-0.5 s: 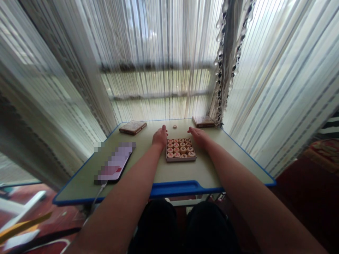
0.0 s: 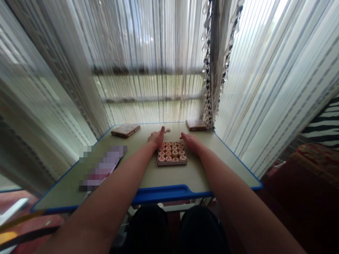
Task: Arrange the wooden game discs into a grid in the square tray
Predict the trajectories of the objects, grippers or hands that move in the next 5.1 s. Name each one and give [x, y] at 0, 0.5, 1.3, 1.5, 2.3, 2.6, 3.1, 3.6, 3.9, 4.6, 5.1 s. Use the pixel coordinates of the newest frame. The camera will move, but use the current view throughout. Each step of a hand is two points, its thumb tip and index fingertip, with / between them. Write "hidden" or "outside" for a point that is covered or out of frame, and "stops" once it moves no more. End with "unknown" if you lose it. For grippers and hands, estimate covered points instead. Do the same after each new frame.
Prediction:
round wooden game disc: [168, 130] [167, 132] [157, 127] [158, 120] [169, 138] [175, 145] [175, 157] stops
left hand: [164, 128]/[166, 133] [162, 124]/[166, 130] [161, 128]/[160, 125] [164, 118]/[162, 114] [173, 142]/[171, 135] [165, 136]/[165, 132] [156, 134]/[157, 134] [157, 134]/[158, 135] [157, 135]/[158, 135] [167, 144]/[168, 143] [170, 146]/[169, 149]
right hand: [181, 133]/[179, 140] [181, 132]/[179, 139] [181, 132]/[179, 139] [182, 131]/[180, 138] [171, 139]/[171, 137] [175, 146]/[176, 144] [176, 156]/[176, 156] [175, 156]/[175, 155] [175, 157]/[177, 156] [183, 152]/[180, 151] [178, 158]/[176, 157]

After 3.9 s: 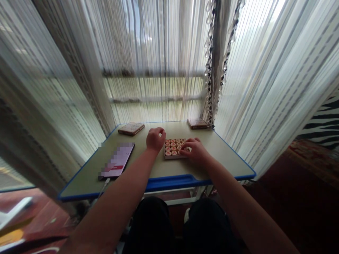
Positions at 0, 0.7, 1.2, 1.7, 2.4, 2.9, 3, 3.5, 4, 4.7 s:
left hand: [163, 132]/[165, 132] [173, 140]/[174, 139] [176, 141]/[175, 144] [177, 144]/[177, 144] [178, 146]/[179, 147] [174, 143]/[178, 142] [175, 143]/[178, 143] [174, 141]/[177, 142] [166, 134]/[168, 135] [172, 139]/[173, 139]
right hand: [180, 152]/[182, 151] [188, 147]/[185, 146] [183, 152]/[181, 151] [183, 151]/[181, 148] [185, 149]/[182, 149] [186, 146]/[184, 145] [186, 145]/[184, 143] [184, 146]/[182, 144] [189, 141]/[185, 139] [187, 142]/[184, 142]

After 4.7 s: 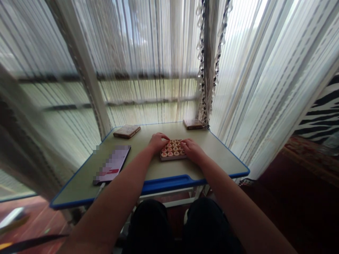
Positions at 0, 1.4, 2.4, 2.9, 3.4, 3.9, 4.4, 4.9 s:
left hand: [168, 140]/[169, 140] [162, 136]/[161, 138] stops

